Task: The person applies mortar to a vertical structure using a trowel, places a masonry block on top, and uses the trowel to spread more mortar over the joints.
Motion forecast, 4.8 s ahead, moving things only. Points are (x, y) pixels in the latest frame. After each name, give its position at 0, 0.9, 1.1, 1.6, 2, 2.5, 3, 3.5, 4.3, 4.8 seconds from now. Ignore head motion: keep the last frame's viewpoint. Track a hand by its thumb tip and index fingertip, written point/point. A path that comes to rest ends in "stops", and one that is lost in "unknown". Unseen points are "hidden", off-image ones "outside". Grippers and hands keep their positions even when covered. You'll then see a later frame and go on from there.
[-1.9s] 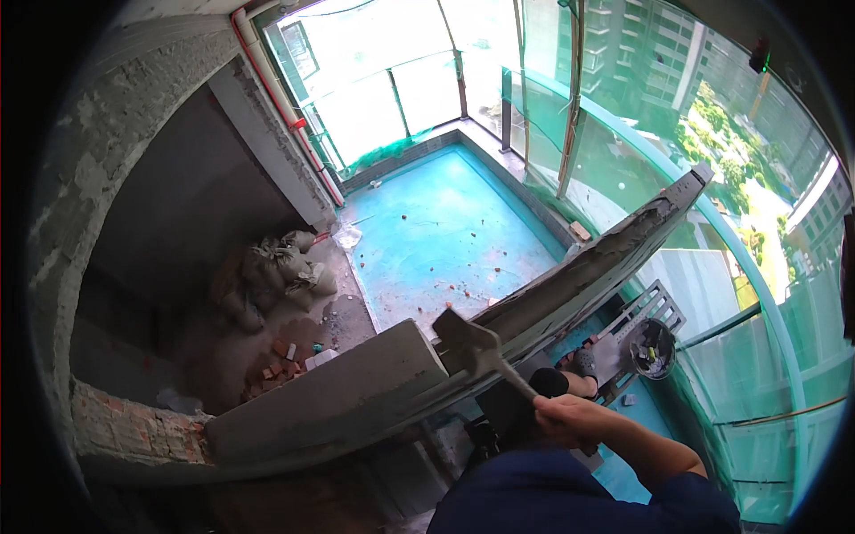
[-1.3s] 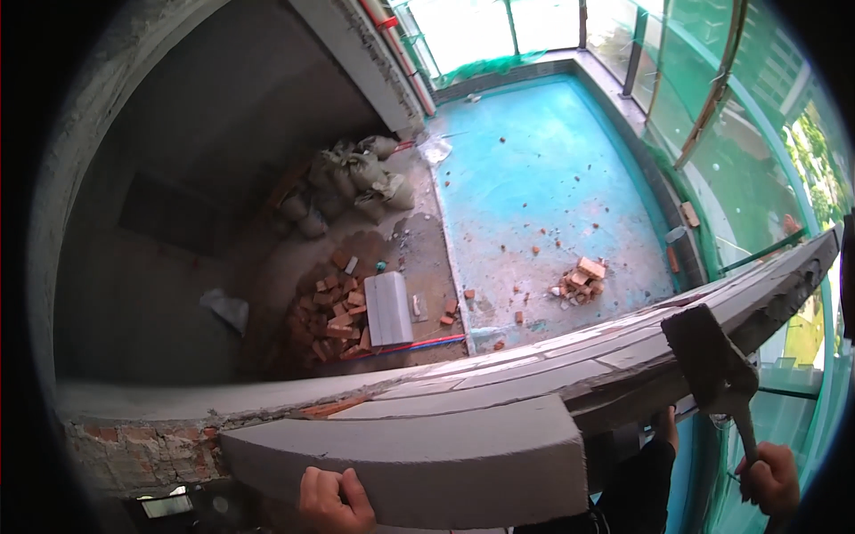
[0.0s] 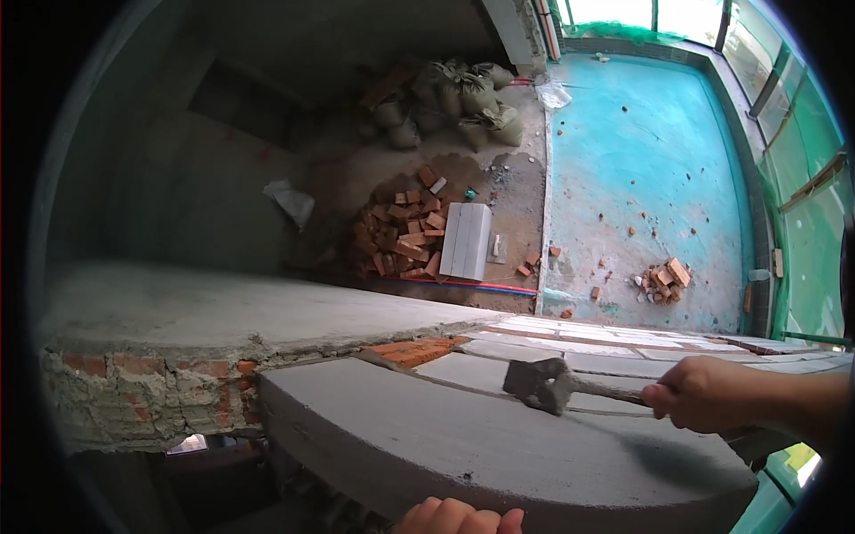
mortar-coated metal brick cleaver trowel: (556, 384) (403, 342) (395, 344) (499, 308) (498, 339) (493, 336) (591, 340) (448, 320) (357, 347) (579, 340)
left hand: (531, 525)/outside (536, 524)/outside (525, 521)/outside (522, 512)/(491, 533) (518, 508)/(483, 531) (517, 508)/(481, 530) (523, 513)/outside (531, 513)/outside (553, 519)/outside (533, 459)/(507, 478)
right hand: (650, 393)/(667, 423) (470, 357)/(492, 369) (458, 345)/(482, 353) (562, 316)/(583, 340) (544, 345)/(566, 366) (549, 339)/(561, 355) (640, 342)/(654, 359) (512, 328)/(531, 349) (431, 344)/(466, 374) (770, 453)/(745, 506)

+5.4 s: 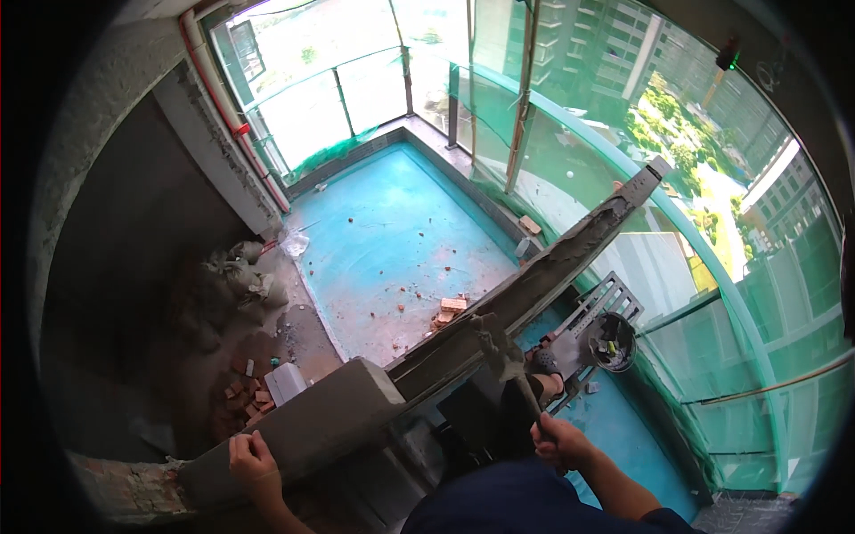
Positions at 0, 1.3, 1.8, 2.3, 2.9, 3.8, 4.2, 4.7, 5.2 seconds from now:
mortar-coated metal brick cleaver trowel: (506, 358) (626, 374) (633, 301) (621, 219) (532, 379) (474, 440) (479, 440) (450, 486) (428, 506)
green-handled plastering trowel: (611, 348) (611, 348) (611, 348) (611, 348) (611, 348) (609, 347) (620, 339) (572, 356) (464, 396)
left hand: (254, 433)/(255, 448) (442, 447)/(436, 448) (547, 397)/(540, 397) (482, 451)/(474, 456) (537, 404)/(538, 409) (475, 463)/(468, 470) (478, 460)/(473, 466) (462, 503)/(449, 512) (435, 523)/outside
right hand: (546, 413)/(536, 437) (632, 412)/(628, 424) (635, 334)/(630, 344) (619, 253)/(620, 257) (558, 407)/(553, 416) (610, 364)/(609, 366) (623, 361)/(621, 357) (614, 386)/(605, 388) (510, 445)/(500, 443)

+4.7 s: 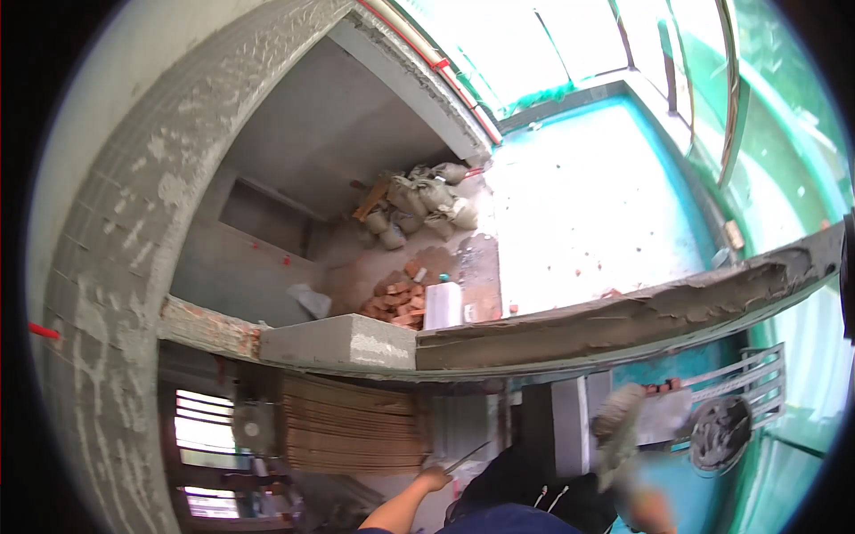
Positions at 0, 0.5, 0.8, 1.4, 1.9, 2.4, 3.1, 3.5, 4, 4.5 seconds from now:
mortar-coated metal brick cleaver trowel: (464, 459) (442, 461) (423, 450) (403, 466) hidden hidden hidden hidden hidden hidden
green-handled plastering trowel: (620, 438) (443, 397) (429, 395) (401, 406) (394, 416) (401, 383) (414, 381) (415, 393) (447, 385) (423, 385)
left hand: (455, 478)/(444, 477) (433, 476)/(425, 483) (415, 469)/(416, 466) (400, 477)/(393, 482) (396, 466)/(392, 469) unknown
right hand: (630, 505)/(626, 497) (454, 468)/(458, 459) (424, 452)/(435, 446) (381, 450)/(410, 443) (395, 452)/(390, 438) (371, 426)/(393, 419) (380, 416)/(404, 414) (381, 432)/(404, 420) (436, 460)/(460, 450) (477, 416)/(452, 428)

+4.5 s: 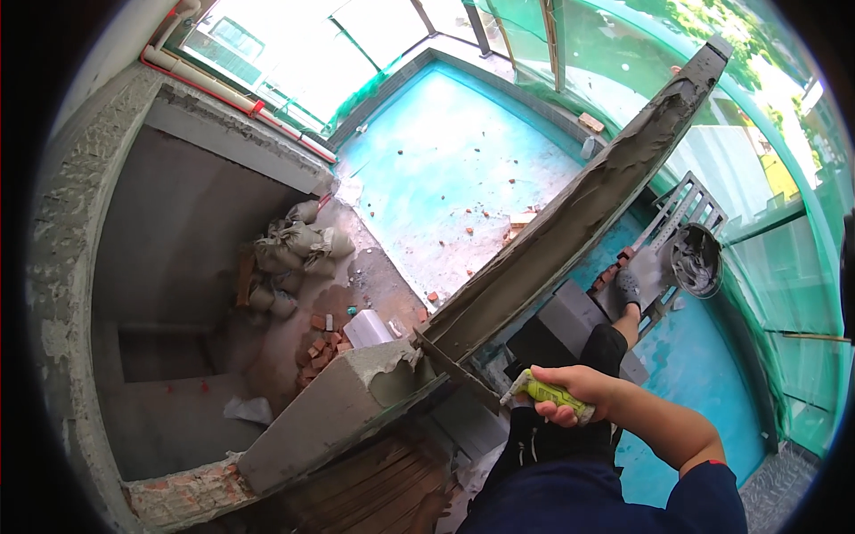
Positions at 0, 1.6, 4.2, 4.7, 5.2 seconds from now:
green-handled plastering trowel: (474, 376) (437, 365) (399, 362) (441, 355) (451, 382)
right hand: (536, 369)/(520, 402) (482, 337)/(479, 372) (446, 339)/(448, 369) (520, 343)/(497, 379) (508, 371)/(488, 401)

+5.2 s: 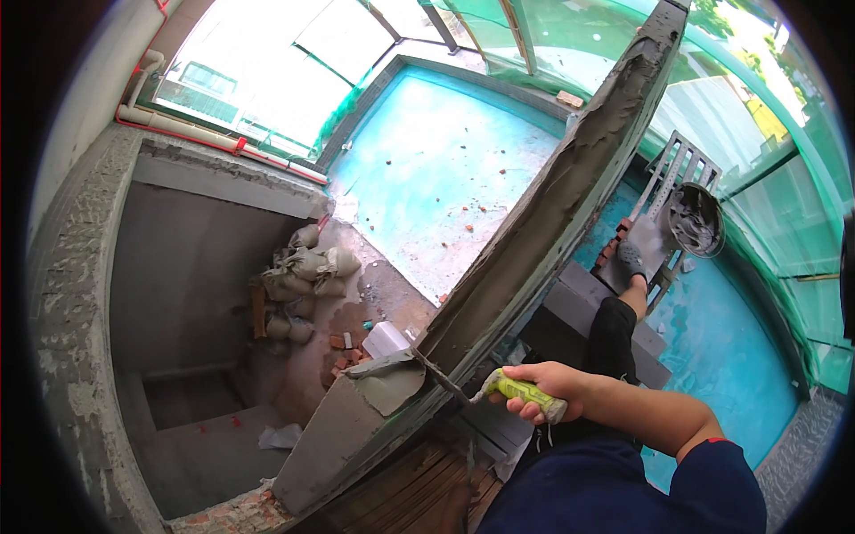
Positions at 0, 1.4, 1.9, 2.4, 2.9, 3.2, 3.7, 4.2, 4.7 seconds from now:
mortar-coated metal brick cleaver trowel: hidden (489, 467) (483, 470) (480, 461) (477, 461) (476, 463) (473, 466) stops
green-handled plastering trowel: (454, 384) (407, 357) (372, 331) (464, 392) (439, 423) (433, 435) (430, 452) (451, 448) (451, 428)
left hand: (478, 482)/(476, 485) (497, 493)/(493, 496) (493, 494)/(490, 496) (487, 484)/(482, 487) (484, 483)/(479, 485) (486, 482)/(482, 482) (482, 482)/(481, 484) (477, 486)/(475, 489) (476, 491)/(472, 494)
right hand: (508, 366)/(493, 398) (420, 330)/(427, 353) (435, 319)/(428, 350) (518, 367)/(518, 394) (516, 389)/(509, 425) (512, 456)/(521, 453) (482, 476)/(477, 463) (493, 468)/(489, 456) (482, 461)/(482, 451)

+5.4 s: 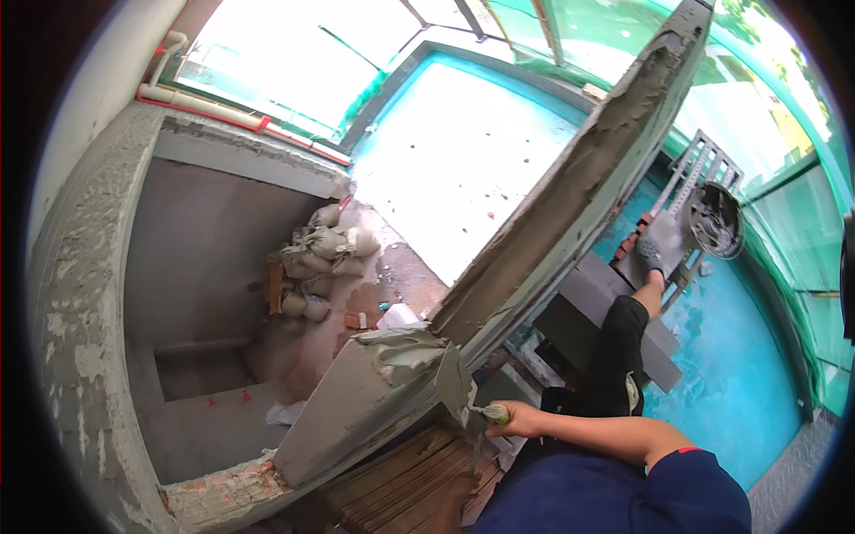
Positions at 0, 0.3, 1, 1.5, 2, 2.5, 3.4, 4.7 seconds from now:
mortar-coated metal brick cleaver trowel: (477, 451) hidden hidden hidden (596, 337) (695, 233) (290, 442) hidden
green-handled plastering trowel: (460, 390) (419, 405) (708, 325) (742, 311) (737, 209) hidden hidden hidden
left hand: (480, 475)/(477, 476) (486, 472)/(483, 473) (514, 436)/(509, 436) (533, 409)/(527, 409) (598, 362)/(591, 366) (701, 275)/(699, 266) (574, 410)/(574, 416) (605, 339)/(613, 327)
right hand: (486, 436)/(494, 426) (464, 447)/(466, 436) (672, 396)/(683, 393) (749, 323)/(749, 332) (743, 259)/(744, 264) (669, 317)/(664, 298) (342, 408)/(336, 400) (663, 382)/(671, 360)

